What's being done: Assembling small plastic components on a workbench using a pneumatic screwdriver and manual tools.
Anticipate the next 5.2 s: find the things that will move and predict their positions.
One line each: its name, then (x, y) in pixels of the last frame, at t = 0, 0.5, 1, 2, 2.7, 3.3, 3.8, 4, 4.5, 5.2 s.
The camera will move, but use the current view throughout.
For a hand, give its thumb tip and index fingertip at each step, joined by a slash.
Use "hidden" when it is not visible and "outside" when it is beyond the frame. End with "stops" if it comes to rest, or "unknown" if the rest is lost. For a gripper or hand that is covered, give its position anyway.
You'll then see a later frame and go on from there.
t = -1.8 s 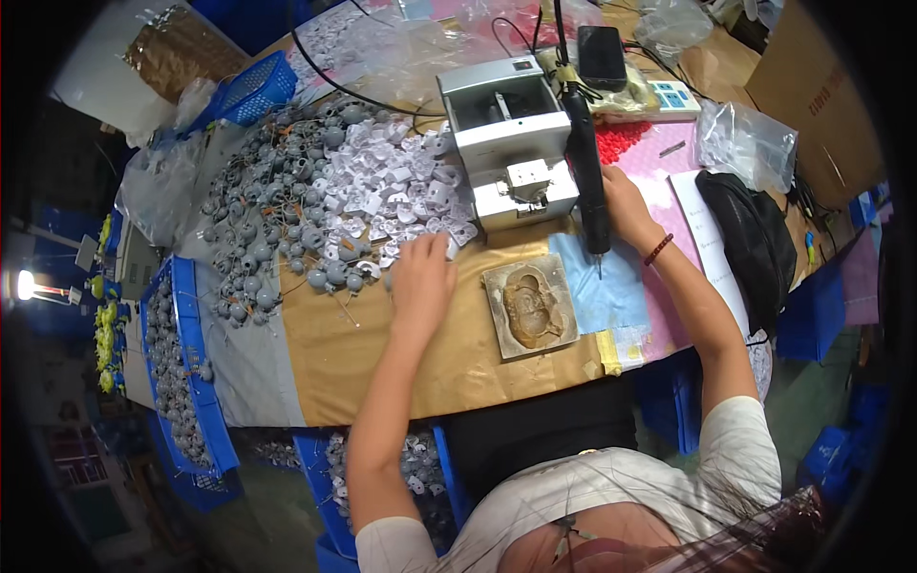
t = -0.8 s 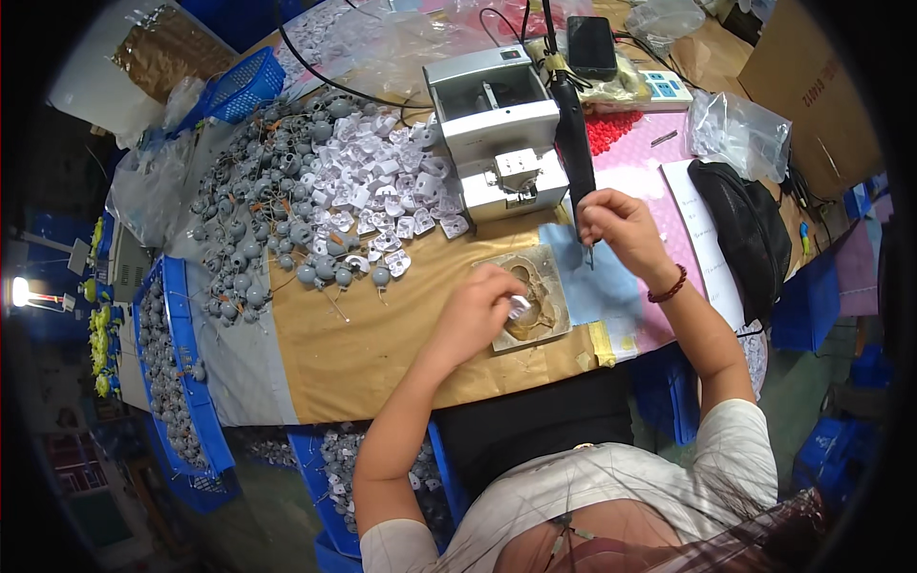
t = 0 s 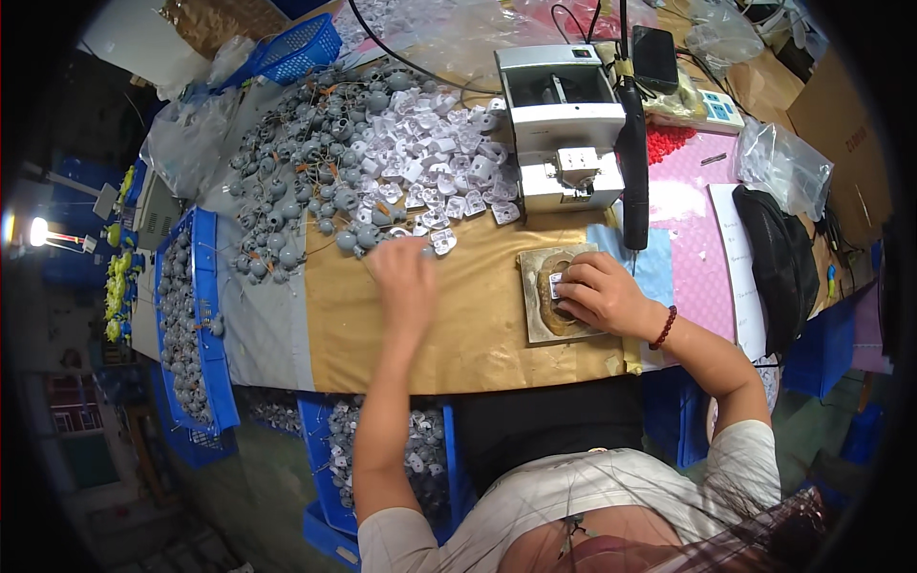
gray ball parts on a cord: (367, 238) (366, 241) (485, 305) (538, 338) (578, 307) (611, 281) (568, 268) stops
left hand: (428, 265)/(425, 244) (371, 253)/(366, 226) (494, 313)/(499, 284) (544, 347)/(543, 321) (536, 327)/(548, 292) (546, 320)/(558, 289) (550, 316)/(556, 295) (548, 316)/(555, 296) (545, 312)/(554, 291) (557, 294)/(557, 270)
right hand: (565, 304)/(566, 293) (570, 296)/(568, 275) (549, 306)/(535, 270) (575, 306)/(562, 291) (583, 313)/(561, 292) (610, 289)/(606, 263) (574, 280)/(559, 259) (562, 281)/(568, 266) (556, 288)/(574, 249) (619, 177)/(636, 151)

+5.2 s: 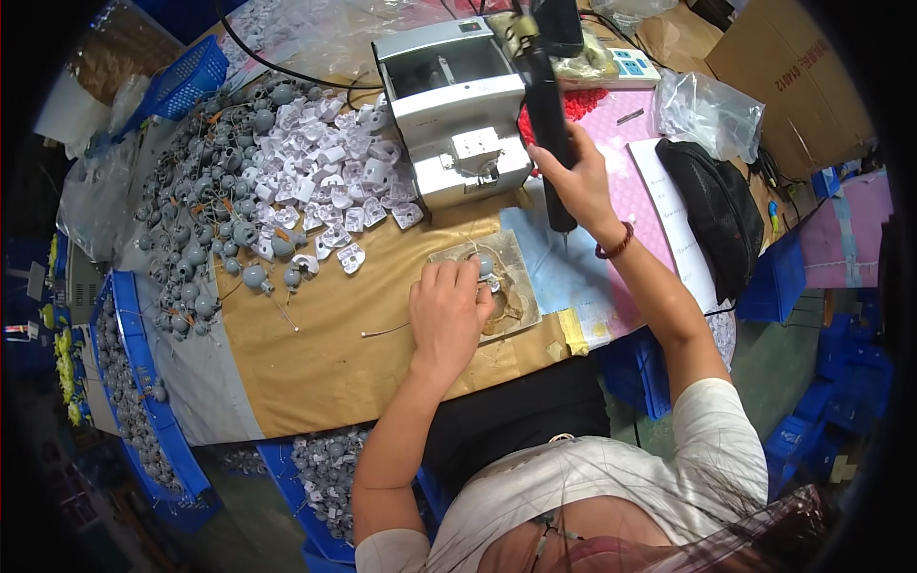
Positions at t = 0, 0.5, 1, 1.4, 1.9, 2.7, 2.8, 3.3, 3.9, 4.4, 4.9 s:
black powered screwdriver: (549, 132) (492, 62) (507, 151) (516, 178) (537, 236) (532, 144) (520, 156) stops
white plastic housing: hidden hidden hidden hidden hidden hidden hidden hidden hidden (378, 306) (482, 290)
left hand: (482, 291)/(476, 265) (482, 288)/(474, 265) (480, 290)/(473, 269) (480, 292)/(471, 275) (486, 295)/(479, 269) (482, 298)/(476, 274) (484, 300)/(476, 277) (480, 298)/(473, 274) (345, 369)/(336, 348) (381, 321)/(379, 299) (486, 301)/(483, 269)
right hand: (528, 154)/(544, 123) (432, 84)/(457, 43) (451, 236)/(451, 152) (451, 264)/(455, 169) (470, 293)/(463, 249) (541, 211)/(549, 167) (499, 265)/(489, 234) (461, 240)/(455, 233) (544, 180)/(540, 168) (556, 159)/(555, 154) (501, 286)/(506, 275)

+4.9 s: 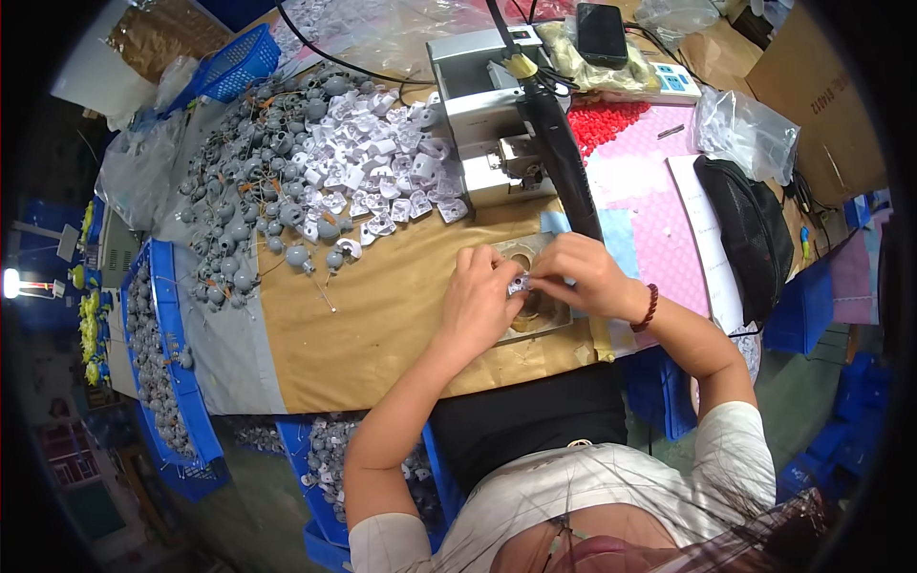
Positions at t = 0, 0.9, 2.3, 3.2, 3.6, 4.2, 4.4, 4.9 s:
black powered screwdriver: (562, 162) (562, 162) (562, 162) (562, 162) (562, 162) (562, 162) (562, 162) (692, 130)
gray ball parts on a cord: hidden (322, 260) hidden (532, 262) (521, 264) stops
left hand: (520, 300)/(520, 269) (312, 229)/(318, 227) (502, 323)/(504, 292) (517, 313)/(516, 292) (509, 314)/(516, 290) (517, 290)/(513, 265) stops
right hand: (536, 285)/(541, 276) (531, 273)/(523, 244) (544, 306)/(524, 287) (528, 276)/(524, 255) (516, 280)/(530, 256) (514, 278)/(520, 221) (534, 260)/(548, 205) (582, 179)/(617, 130)

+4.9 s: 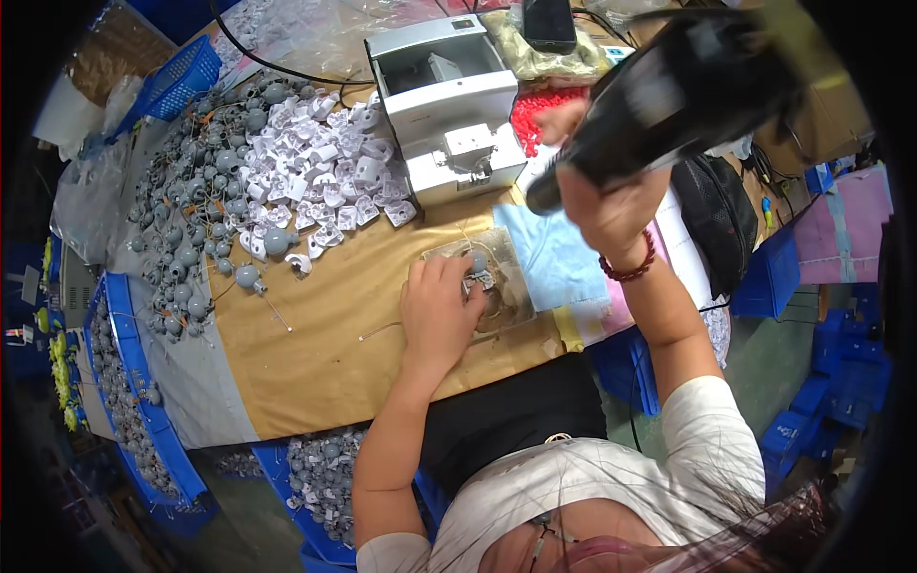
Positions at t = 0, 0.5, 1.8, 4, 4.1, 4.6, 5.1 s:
black powered screwdriver: (659, 107) (463, 60) (546, 209) (535, 123) stops
white plastic housing: (481, 282) (481, 281) (465, 283) (355, 473) hidden hidden hidden
white plastic housing: hidden hidden hidden hidden hidden (399, 212) (462, 285)
left hand: (476, 289)/(469, 265) (473, 287)/(465, 263) (474, 292)/(461, 264) (369, 462)/(365, 432) (350, 457)/(336, 424) (407, 237)/(403, 210) (462, 298)/(458, 281)
right hand: (539, 167)/(576, 111) (408, 70)/(431, 34) (463, 272)/(458, 211) (580, 123)/(570, 121) (602, 99)/(597, 92) (579, 101)/(576, 96) (573, 116)/(571, 108)

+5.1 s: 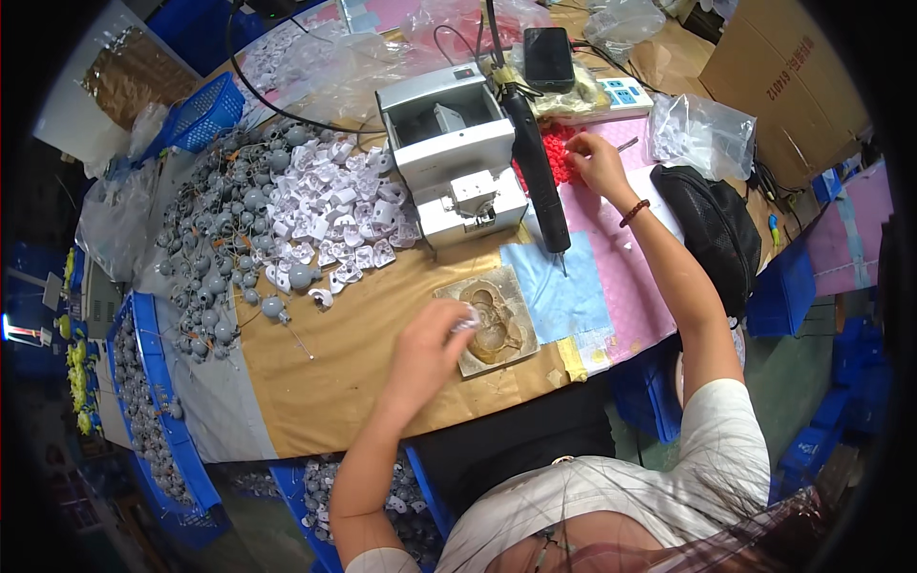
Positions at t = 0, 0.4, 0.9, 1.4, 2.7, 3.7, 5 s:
white plastic housing: (467, 321) (479, 316) (476, 318) (457, 327) (479, 309) (483, 311) (487, 315)
gray ball parts on a cord: (271, 307) (271, 307) (271, 312) (336, 386) hidden (488, 294) (479, 300)
left hand: (467, 332)/(464, 317) (479, 333)/(464, 296) (286, 312)/(266, 296) (367, 372)/(335, 351) (468, 352)/(471, 329) (483, 344)/(482, 322) (482, 323)/(473, 302)
right hand: (573, 153)/(571, 145) (518, 268)/(511, 256) (490, 329)/(485, 319) (465, 342)/(447, 287) (520, 329)/(489, 317) (494, 309)/(476, 284) (517, 183)/(533, 151)

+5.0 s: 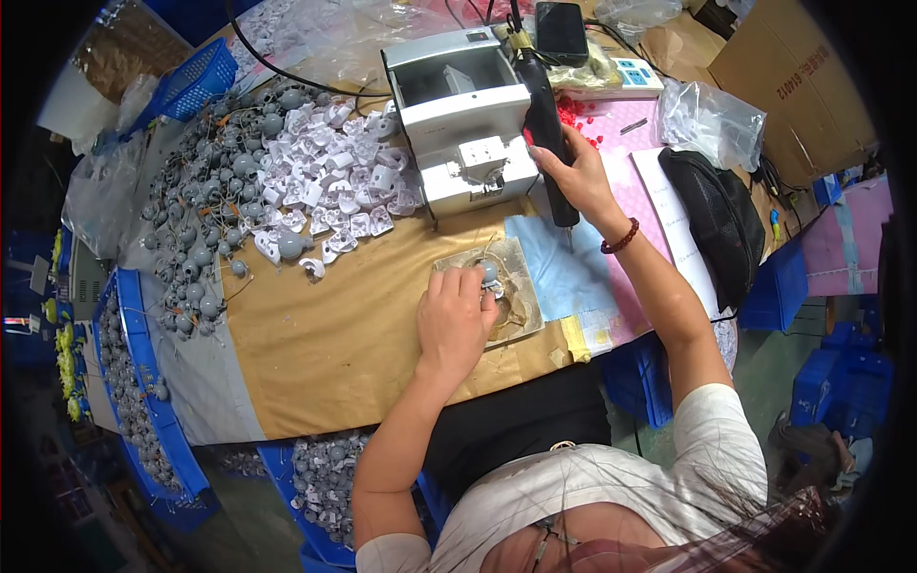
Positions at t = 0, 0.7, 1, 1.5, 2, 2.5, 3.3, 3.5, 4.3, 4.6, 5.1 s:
black powered screwdriver: (546, 136) (484, 71) (512, 133) (528, 177) (537, 251) (542, 217) (547, 143) stops
left hand: (487, 297)/(480, 274) (487, 299)/(480, 277) (487, 299)/(479, 278) (485, 299)/(476, 280) (487, 309)/(476, 287) (485, 300)/(476, 278) (487, 300)/(476, 279) (487, 299)/(480, 278) (361, 307)/(350, 282) (394, 231)/(382, 212) (490, 312)/(491, 297)
right hand: (530, 153)/(548, 123) (433, 91)/(449, 57) (461, 204)/(459, 129) (461, 256)/(464, 184) (465, 304)/(451, 235) (479, 289)/(471, 229) (485, 248)/(483, 247) (479, 233)/(477, 230) (601, 143)/(596, 137) (610, 141)/(604, 133) (516, 277)/(517, 265)

